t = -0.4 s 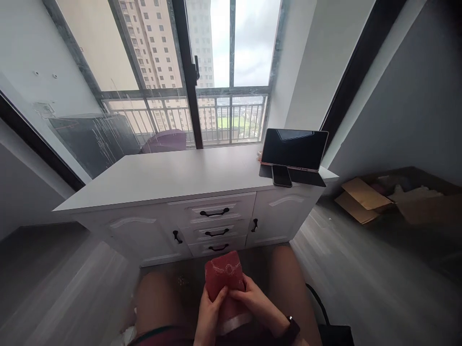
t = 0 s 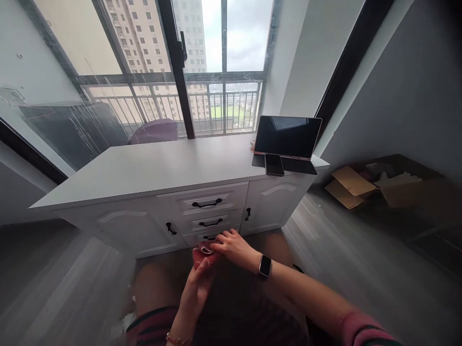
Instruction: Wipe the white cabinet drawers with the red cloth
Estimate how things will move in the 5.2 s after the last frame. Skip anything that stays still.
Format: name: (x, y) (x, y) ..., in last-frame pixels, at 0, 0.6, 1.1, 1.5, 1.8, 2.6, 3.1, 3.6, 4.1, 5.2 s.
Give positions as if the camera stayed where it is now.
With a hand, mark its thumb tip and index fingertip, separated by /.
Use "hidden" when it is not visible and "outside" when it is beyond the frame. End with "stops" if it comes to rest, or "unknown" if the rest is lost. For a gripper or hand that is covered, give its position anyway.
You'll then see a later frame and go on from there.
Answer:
red cloth with white border: (204, 258) (199, 242) (191, 249) (204, 260) (200, 264) (211, 257) (231, 257) (254, 257) (217, 205) (183, 210)
white drawer with black handle: (206, 201) (206, 201) (206, 201) (206, 201) (206, 201) (206, 200) (207, 206) (208, 229) (208, 248) hidden
left hand: (205, 257)/(206, 246) (191, 245)/(196, 239) (200, 254)/(190, 243) (241, 267)/(231, 249) (235, 267)/(232, 250) (202, 204)/(203, 204) (204, 211)/(200, 214) (206, 234)/(203, 238) (206, 253)/(205, 252) unknown
right hand: (218, 248)/(212, 247) (208, 240)/(204, 242) (207, 240)/(194, 246) (202, 256)/(206, 254) (199, 257)/(202, 257) (218, 245)/(215, 246) unknown

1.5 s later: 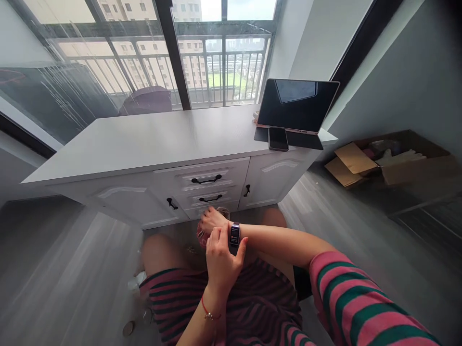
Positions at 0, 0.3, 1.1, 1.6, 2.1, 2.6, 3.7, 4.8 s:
red cloth with white border: (204, 232) (201, 235) (211, 230) (229, 229) (252, 229) (215, 181) (181, 187) (215, 211)
white drawer with black handle: (206, 178) (206, 178) (205, 177) (205, 183) (207, 204) (208, 222) hidden hidden
left hand: (239, 238)/(230, 222) (233, 238)/(231, 223) (200, 181)/(202, 181) (203, 188)/(198, 190) (205, 209)/(202, 212) (206, 225)/(205, 225) unknown
right hand: (202, 228)/(205, 227) (199, 229)/(202, 229) (218, 219)/(214, 220) unknown

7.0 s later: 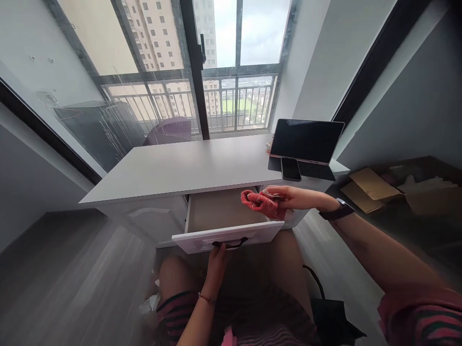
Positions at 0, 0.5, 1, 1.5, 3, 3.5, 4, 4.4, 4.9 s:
red cloth with white border: (263, 204) (228, 225) (185, 231) (223, 226) hidden (252, 224) (256, 248) (260, 268) (261, 245)
white drawer with black handle: (229, 238) (228, 230) (227, 229) (226, 227) (228, 227) (225, 228) (225, 224) (223, 212) (222, 200)
left hand: (226, 243)/(227, 242) (227, 235)/(226, 229) unknown
right hand: (274, 207)/(259, 202) (237, 230)/(223, 227) (191, 238)/(179, 235) (229, 235)/(217, 233) unknown

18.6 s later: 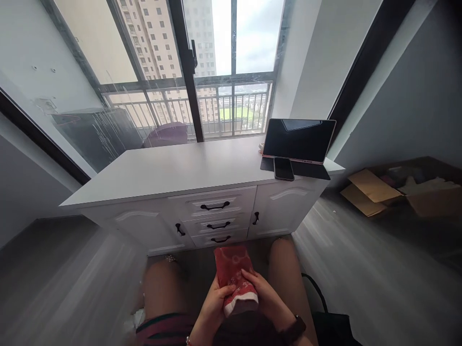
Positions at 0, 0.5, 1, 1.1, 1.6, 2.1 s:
red cloth with white border: (235, 279) (245, 270) (252, 281) (252, 281) (264, 272) (277, 263)
white drawer with black handle: (215, 203) (215, 203) (214, 202) (214, 205) (215, 221) (216, 236)
left hand: (238, 286)/(232, 263) (206, 230)/(203, 225) (216, 208)/(210, 209) unknown
right hand: (239, 270)/(236, 270) (249, 262)/(242, 269) (256, 274)/(246, 279) (257, 276)/(251, 280) unknown

